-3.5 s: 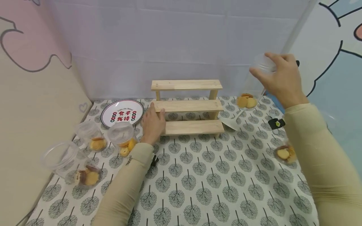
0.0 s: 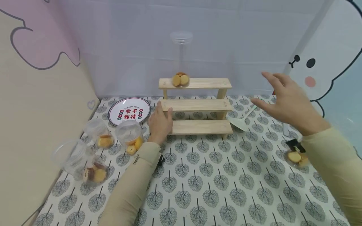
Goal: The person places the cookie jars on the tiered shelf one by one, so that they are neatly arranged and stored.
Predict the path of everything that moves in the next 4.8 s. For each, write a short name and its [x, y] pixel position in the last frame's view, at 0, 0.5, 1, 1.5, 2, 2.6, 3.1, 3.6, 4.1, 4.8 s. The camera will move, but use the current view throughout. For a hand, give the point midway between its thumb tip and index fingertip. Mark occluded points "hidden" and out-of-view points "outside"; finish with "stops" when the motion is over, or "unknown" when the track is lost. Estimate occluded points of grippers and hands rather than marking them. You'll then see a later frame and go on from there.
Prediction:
tall clear jar with mixed cookies: [309, 147] [309, 147] [309, 147] [309, 147] [309, 147] [314, 146] [314, 146] [314, 143] [309, 125] [282, 72]
right hand: [257, 85] [336, 110] [334, 126] [326, 129] [323, 129] [321, 130] [321, 130] [322, 126] [318, 105] [287, 49]

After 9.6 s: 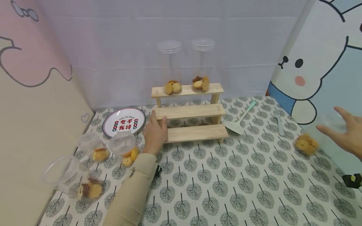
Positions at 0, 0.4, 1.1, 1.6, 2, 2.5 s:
tall clear jar with golden cookies: [321, 133] [321, 133] [321, 133] [317, 130] [307, 116] hidden
right hand: [332, 115] [330, 116] [329, 115] [324, 111] [313, 97] unknown

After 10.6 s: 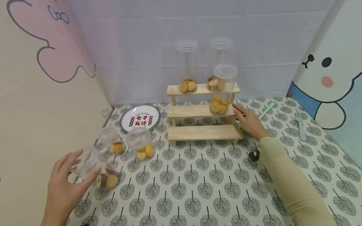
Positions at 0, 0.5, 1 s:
tall clear jar with chocolate and yellow cookies: [95, 169] [104, 169] hidden
left hand: [89, 162] [98, 163] unknown

